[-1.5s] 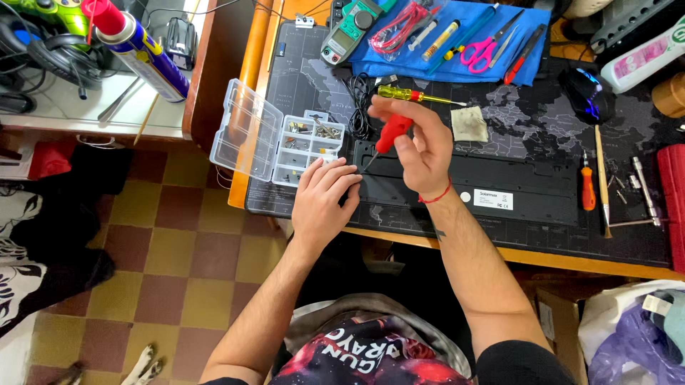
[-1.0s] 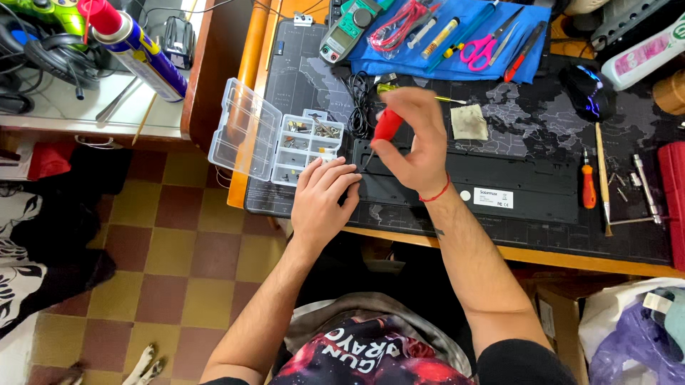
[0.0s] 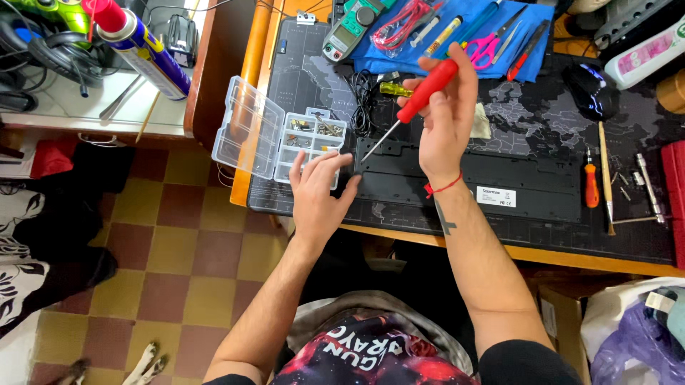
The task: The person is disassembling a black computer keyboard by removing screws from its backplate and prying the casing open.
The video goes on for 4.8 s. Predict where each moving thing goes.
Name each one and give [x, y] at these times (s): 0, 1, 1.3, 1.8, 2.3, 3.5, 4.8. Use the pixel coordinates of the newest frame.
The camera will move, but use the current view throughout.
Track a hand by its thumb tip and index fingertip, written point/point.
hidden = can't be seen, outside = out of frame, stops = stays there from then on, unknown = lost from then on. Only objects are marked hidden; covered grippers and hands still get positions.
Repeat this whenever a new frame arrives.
red-handled screwdriver: [412, 107] [393, 111] [380, 118] [386, 114] [413, 116] [466, 136] [465, 152]
small screw: [361, 161] [299, 164] [291, 171] hidden hidden hidden hidden
left hand: [356, 174]/[350, 160] [299, 169]/[297, 164] [285, 174]/[290, 171] [278, 174]/[282, 166] [337, 188]/[344, 187] [420, 186]/[415, 174] [416, 188]/[414, 182]
right hand: [438, 90]/[452, 52] [422, 98]/[436, 66] [407, 104]/[418, 72] [413, 101]/[426, 68] [421, 111]/[438, 72] [457, 147]/[485, 108] [480, 145]/[469, 129]

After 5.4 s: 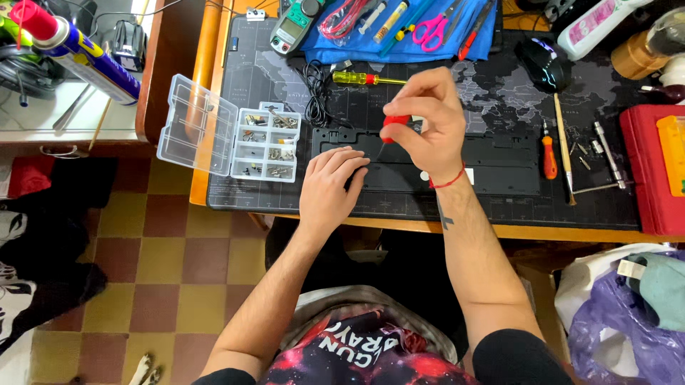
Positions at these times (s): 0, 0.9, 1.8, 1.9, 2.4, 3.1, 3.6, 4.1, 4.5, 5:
red-handled screwdriver: [391, 128] [399, 123] [400, 125] [401, 124] [402, 124] [402, 123] [400, 122] [404, 122] [413, 118] [414, 117]
left hand: [365, 168]/[368, 162] [365, 169]/[370, 145] [368, 170]/[366, 156] [370, 171]/[368, 161] stops
right hand: [381, 124]/[386, 105] [409, 116]/[401, 93] [424, 111]/[398, 94] [398, 117]/[400, 99] [402, 113]/[405, 88] [393, 123]/[404, 89] [401, 122]/[415, 83] [399, 123]/[421, 82] [415, 118]/[435, 78] [417, 117]/[438, 77]

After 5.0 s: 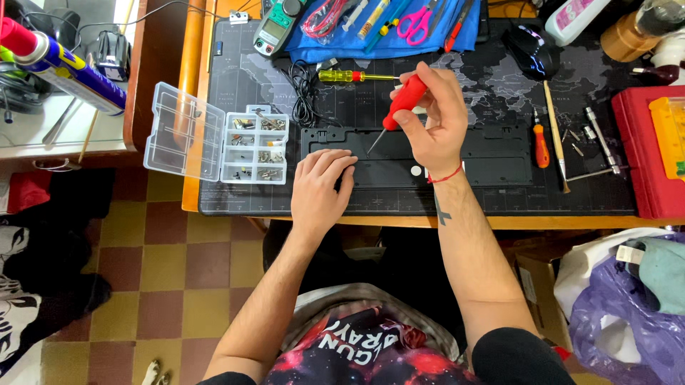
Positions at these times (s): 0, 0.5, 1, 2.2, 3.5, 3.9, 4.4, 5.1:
red-handled screwdriver: [397, 112] [397, 111] [397, 111] [395, 114] [395, 106] [398, 108] [354, 119] [288, 130]
small screw: hidden hidden hidden hidden [346, 161] [340, 161] [294, 160] [228, 168]
left hand: [349, 167]/[355, 161] [350, 168]/[355, 161] [350, 168]/[355, 160] [350, 168]/[355, 161] [345, 166]/[345, 162] [337, 165]/[337, 160] [289, 166]/[293, 160] [226, 172]/[226, 166]
right hand: [400, 112]/[419, 70] [399, 110]/[418, 67] [399, 110]/[417, 67] [397, 118]/[412, 77] [411, 96]/[433, 54] [412, 103]/[441, 54] [366, 120]/[385, 80] [288, 138]/[299, 86]

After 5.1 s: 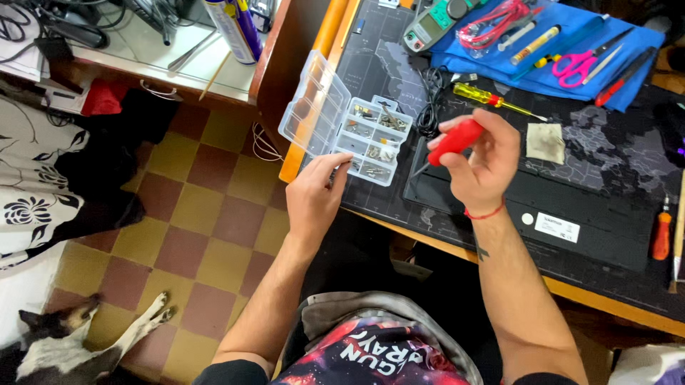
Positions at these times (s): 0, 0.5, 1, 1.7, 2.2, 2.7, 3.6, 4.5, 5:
red-handled screwdriver: [444, 149] [461, 143] [557, 151] [651, 178] [633, 186] [655, 199] [646, 199] [640, 198] [653, 200]
left hand: [346, 163]/[352, 157] [338, 163]/[343, 152] [410, 188]/[418, 184] [536, 218]/[534, 203] [529, 219]/[531, 202] [536, 224]/[537, 204] [528, 220]/[536, 205] stops
right hand: [442, 157]/[477, 109] [463, 151]/[504, 107] [573, 154]/[632, 119] [653, 188]/outside [593, 193]/[659, 165] [671, 196]/[647, 178] outside/[656, 176] [682, 200]/[663, 166] [639, 210]/[672, 172]

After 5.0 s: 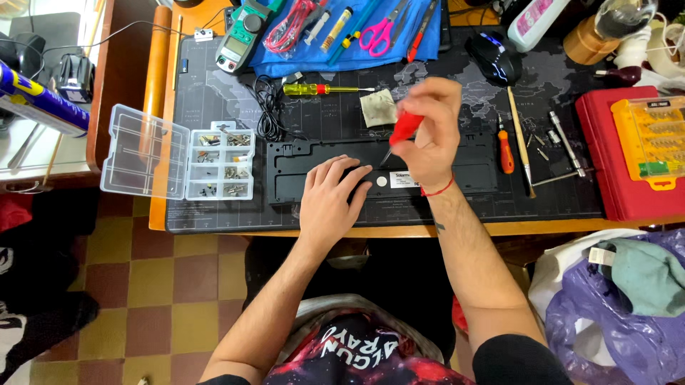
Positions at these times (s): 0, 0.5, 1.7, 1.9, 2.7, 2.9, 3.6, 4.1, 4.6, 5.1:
red-handled screwdriver: [401, 132] [392, 128] [399, 126] [398, 126] [405, 128] [402, 126] [407, 114] [402, 116] [401, 116] [396, 111]
left hand: [369, 182]/[369, 168] [369, 183]/[369, 168] [368, 183]/[369, 169] [369, 183]/[369, 169] [368, 184]/[369, 170] [368, 184]/[368, 170] [358, 180]/[356, 160] [356, 179]/[354, 172] [353, 179]/[354, 175] [341, 178]/[350, 174]
right hand: [394, 145]/[404, 103] [384, 136]/[404, 91] [382, 130]/[410, 88] [397, 130]/[407, 92] [392, 130]/[420, 86] [405, 126]/[419, 85] [427, 101]/[444, 64] [423, 103]/[440, 65] [423, 105]/[439, 65] [415, 103]/[432, 71]

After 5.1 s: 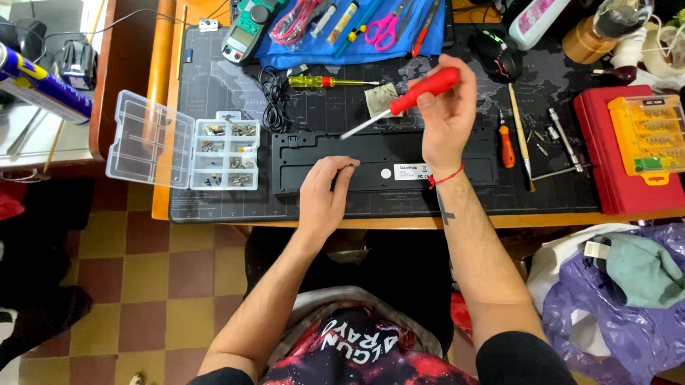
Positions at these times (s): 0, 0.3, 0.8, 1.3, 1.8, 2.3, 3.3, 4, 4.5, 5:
red-handled screwdriver: [406, 102] [376, 106] [298, 130] [300, 128] [302, 138] [292, 148] [277, 158] [228, 180] [238, 177] [241, 176]
small screw: [356, 165] [321, 165] [211, 181] [195, 175] hidden hidden hidden hidden hidden hidden
left hand: [348, 168]/[356, 164] [310, 170]/[321, 165] [210, 185]/[209, 180] [191, 184]/[194, 175] [230, 191]/[225, 183] [256, 202]/[260, 196] stops
right hand: [425, 94]/[442, 62] [392, 98]/[409, 65] [307, 129]/[328, 88] [313, 126]/[336, 89] [312, 134]/[329, 93] [295, 147]/[309, 102] [272, 161]/[283, 116] [227, 174]/[207, 158] [244, 173]/[229, 156] [245, 179]/[234, 160]

